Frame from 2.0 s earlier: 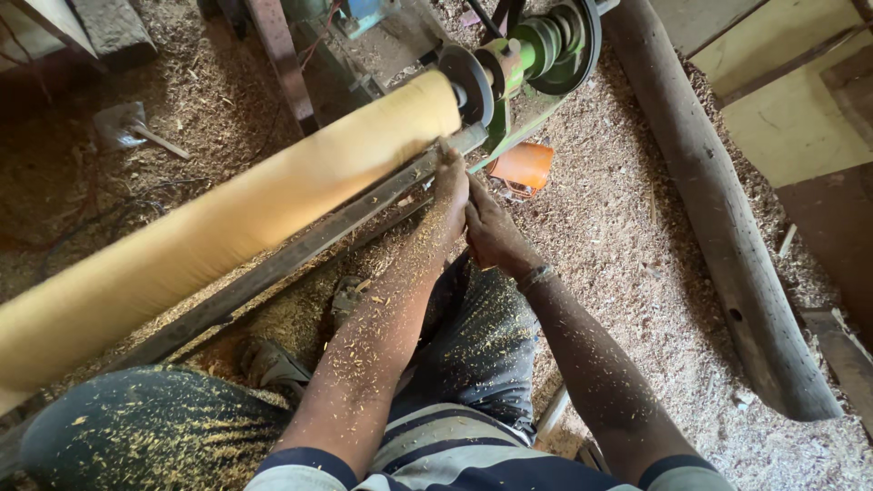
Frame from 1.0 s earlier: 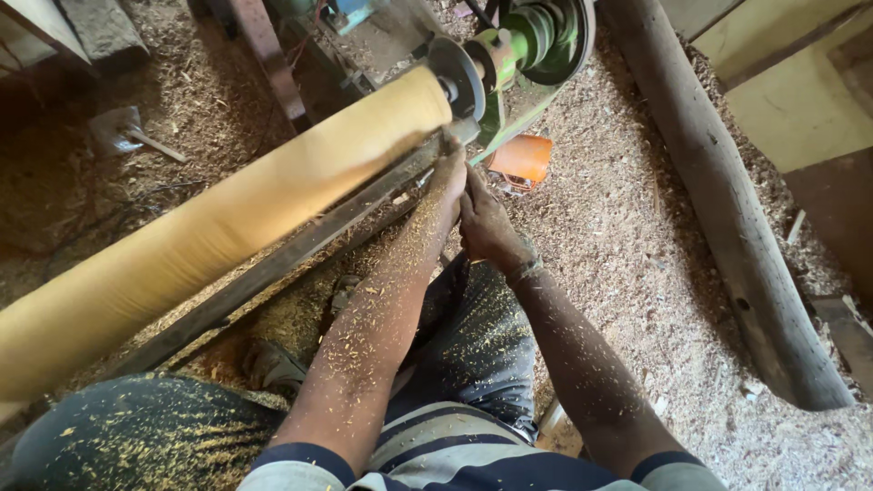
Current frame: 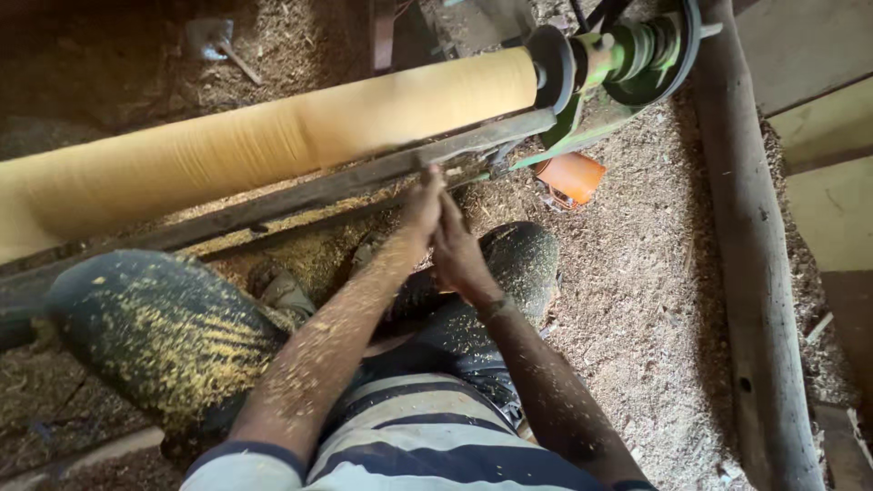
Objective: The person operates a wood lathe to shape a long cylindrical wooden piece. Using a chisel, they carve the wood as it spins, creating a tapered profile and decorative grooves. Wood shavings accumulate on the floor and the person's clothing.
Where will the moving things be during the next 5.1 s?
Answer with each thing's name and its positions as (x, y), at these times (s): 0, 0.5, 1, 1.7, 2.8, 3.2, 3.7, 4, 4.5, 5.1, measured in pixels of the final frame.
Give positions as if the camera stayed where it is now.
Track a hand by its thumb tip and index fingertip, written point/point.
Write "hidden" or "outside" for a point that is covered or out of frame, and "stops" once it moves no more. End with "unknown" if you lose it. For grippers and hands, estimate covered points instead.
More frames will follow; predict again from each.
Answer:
steel wood-turning chisel: (436, 207) (431, 203) (445, 199) (455, 197) (475, 214) (484, 203) (467, 189) (461, 190) (457, 194) (449, 198)
left hand: (426, 161)/(449, 194) (426, 159)/(443, 190) (441, 156)/(458, 180) (456, 156)/(469, 181) (479, 174)/(490, 187) (482, 149)/(473, 148) (462, 149)/(480, 166) (458, 153)/(474, 169) (453, 156)/(469, 175) (442, 155)/(460, 169)
right hand: (437, 220)/(447, 191) (425, 210)/(431, 173) (443, 211)/(448, 179) (453, 208)/(463, 176) (472, 223)/(483, 193) (477, 200)/(484, 167) (471, 204)/(478, 170) (467, 206)/(472, 170) (460, 207)/(467, 170) (449, 204)/(454, 167)

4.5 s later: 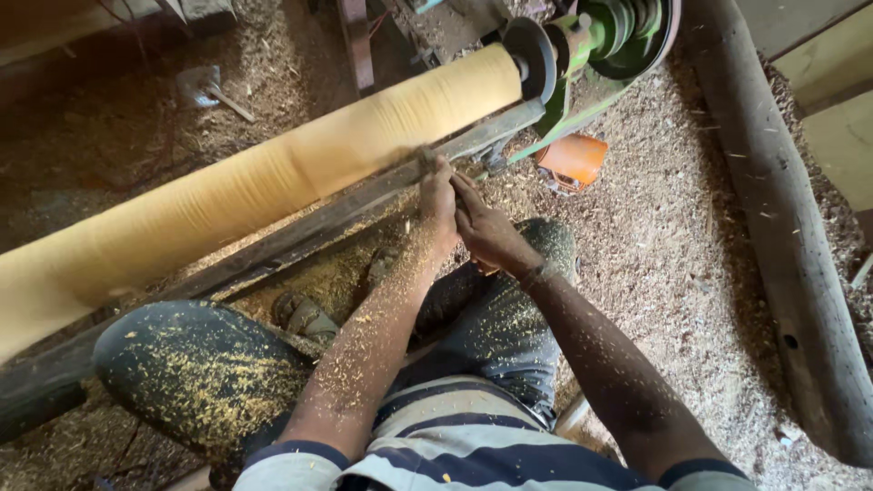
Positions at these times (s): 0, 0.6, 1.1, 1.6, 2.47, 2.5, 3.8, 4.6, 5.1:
steel wood-turning chisel: (450, 195) (443, 200) (438, 201) (428, 203) (423, 214) (421, 211) (408, 219) (403, 224) (398, 222)
left hand: (440, 159)/(458, 174) (429, 160)/(448, 170) (417, 165)/(442, 178) (416, 169)/(437, 183) (403, 173)/(423, 185) (402, 173)/(422, 185) (388, 181)/(412, 197) (380, 185)/(404, 200) (379, 190)/(405, 203)
right hand: (454, 207)/(456, 170) (443, 207)/(442, 169) (442, 216)/(440, 181) (434, 218)/(432, 182) (424, 221)/(420, 188) (425, 222)/(422, 190) (412, 236)/(409, 200) (405, 241)/(402, 202) (403, 241)/(399, 202)

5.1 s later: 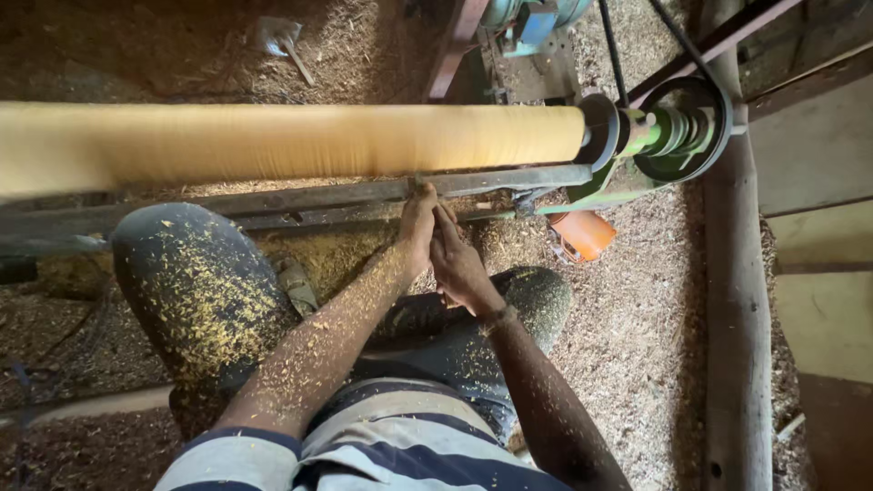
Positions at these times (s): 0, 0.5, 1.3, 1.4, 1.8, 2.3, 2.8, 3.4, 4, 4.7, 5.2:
steel wood-turning chisel: (432, 224) (429, 226) (422, 226) (421, 225) (416, 223) (416, 227) (410, 230) (401, 226) (399, 230) (383, 230) (428, 228)
left hand: (428, 189)/(445, 210) (422, 186)/(442, 214) (416, 185)/(421, 187) (417, 188)/(431, 204) (412, 186)/(433, 213) (414, 190)/(432, 211) (402, 188)/(423, 210) (404, 191)/(422, 210) (394, 193)/(414, 208) (374, 193)/(394, 213) (422, 189)/(440, 212)
right hand: (432, 241)/(441, 207) (428, 238)/(436, 206) (425, 240)/(430, 208) (424, 240)/(431, 208) (420, 238)/(426, 207) (419, 242)/(425, 213) (414, 237)/(419, 208) (406, 239)/(413, 209) (402, 242)/(406, 211) (385, 244)/(393, 209) (430, 247)/(433, 215)

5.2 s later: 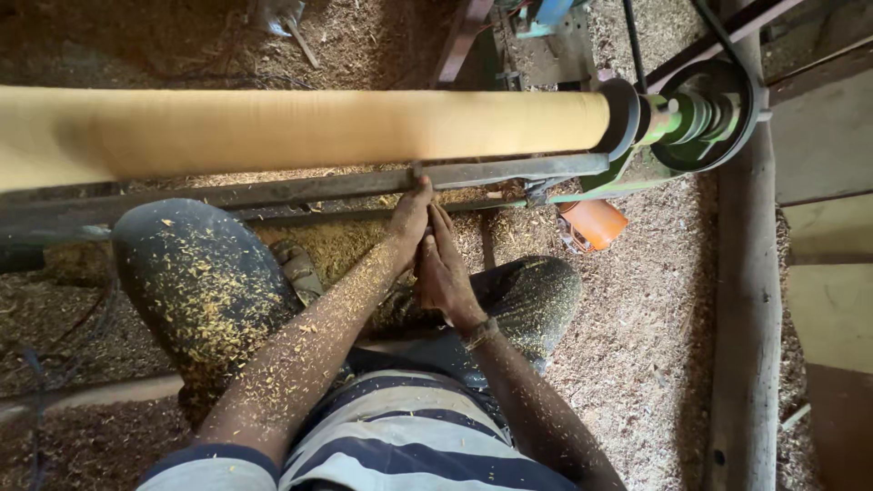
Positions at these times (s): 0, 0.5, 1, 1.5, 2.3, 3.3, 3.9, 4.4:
steel wood-turning chisel: (427, 220) (437, 216) (444, 211) (449, 215) (449, 239) (453, 244) (459, 242) (474, 231)
left hand: (421, 179)/(441, 203) (434, 174)/(432, 165) (441, 177)/(450, 186) (447, 173)/(458, 185) (457, 197)/(467, 225) (462, 205)/(473, 227) (471, 200)/(477, 218) (478, 185)/(485, 204)
right hand: (429, 240)/(432, 206) (438, 234)/(444, 200) (443, 225)/(447, 195) (448, 228)/(456, 199) (449, 248)/(460, 213) (461, 258)/(470, 235) (475, 251)/(482, 226) (475, 240)/(482, 219)

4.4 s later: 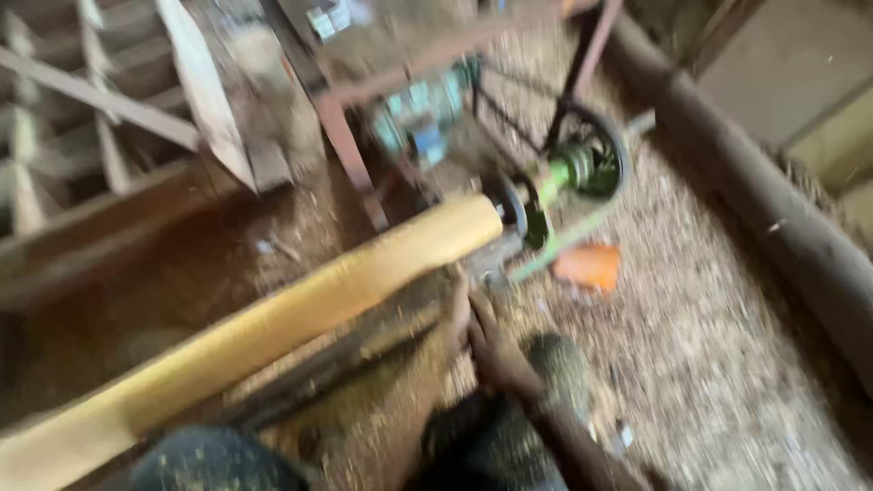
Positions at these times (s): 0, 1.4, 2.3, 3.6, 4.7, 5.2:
steel wood-turning chisel: (468, 311) (467, 291) (488, 281) (497, 265) (501, 265) (495, 269)
left hand: (454, 269)/(472, 279) (466, 255)/(478, 266) (487, 246)/(496, 267) (499, 238)/(500, 268) (501, 239)/(500, 261) (498, 238)/(495, 268)
right hand: (465, 324)/(459, 303) (475, 299)/(476, 273) (485, 301)/(495, 271) (502, 286)/(512, 251) (504, 289)/(516, 251) (499, 293)/(505, 260)

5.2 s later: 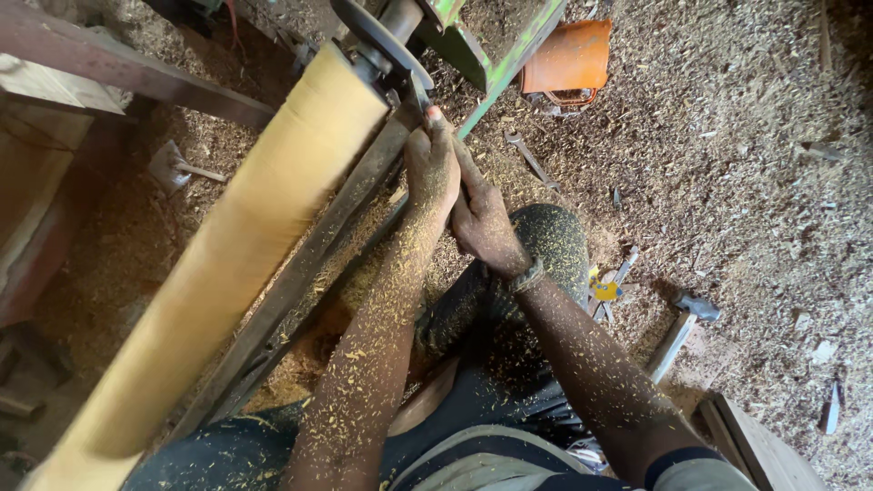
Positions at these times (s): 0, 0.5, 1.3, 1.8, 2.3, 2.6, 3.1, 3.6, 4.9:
left hand: (433, 107)/(451, 143) (456, 128)/(448, 148) (443, 117)/(441, 142) (418, 113)/(450, 138) (422, 111)/(447, 143) (426, 108)/(447, 142) (427, 108)/(447, 133) (442, 117)/(453, 136) (436, 98)/(456, 134)
right hand: (456, 188)/(451, 137) (447, 185)/(471, 137) (444, 181)/(456, 138) (447, 170)/(443, 119) (447, 176)/(443, 127) (446, 177)/(442, 129) (445, 168)/(446, 122) (454, 189)/(460, 133) (432, 188)/(436, 136)

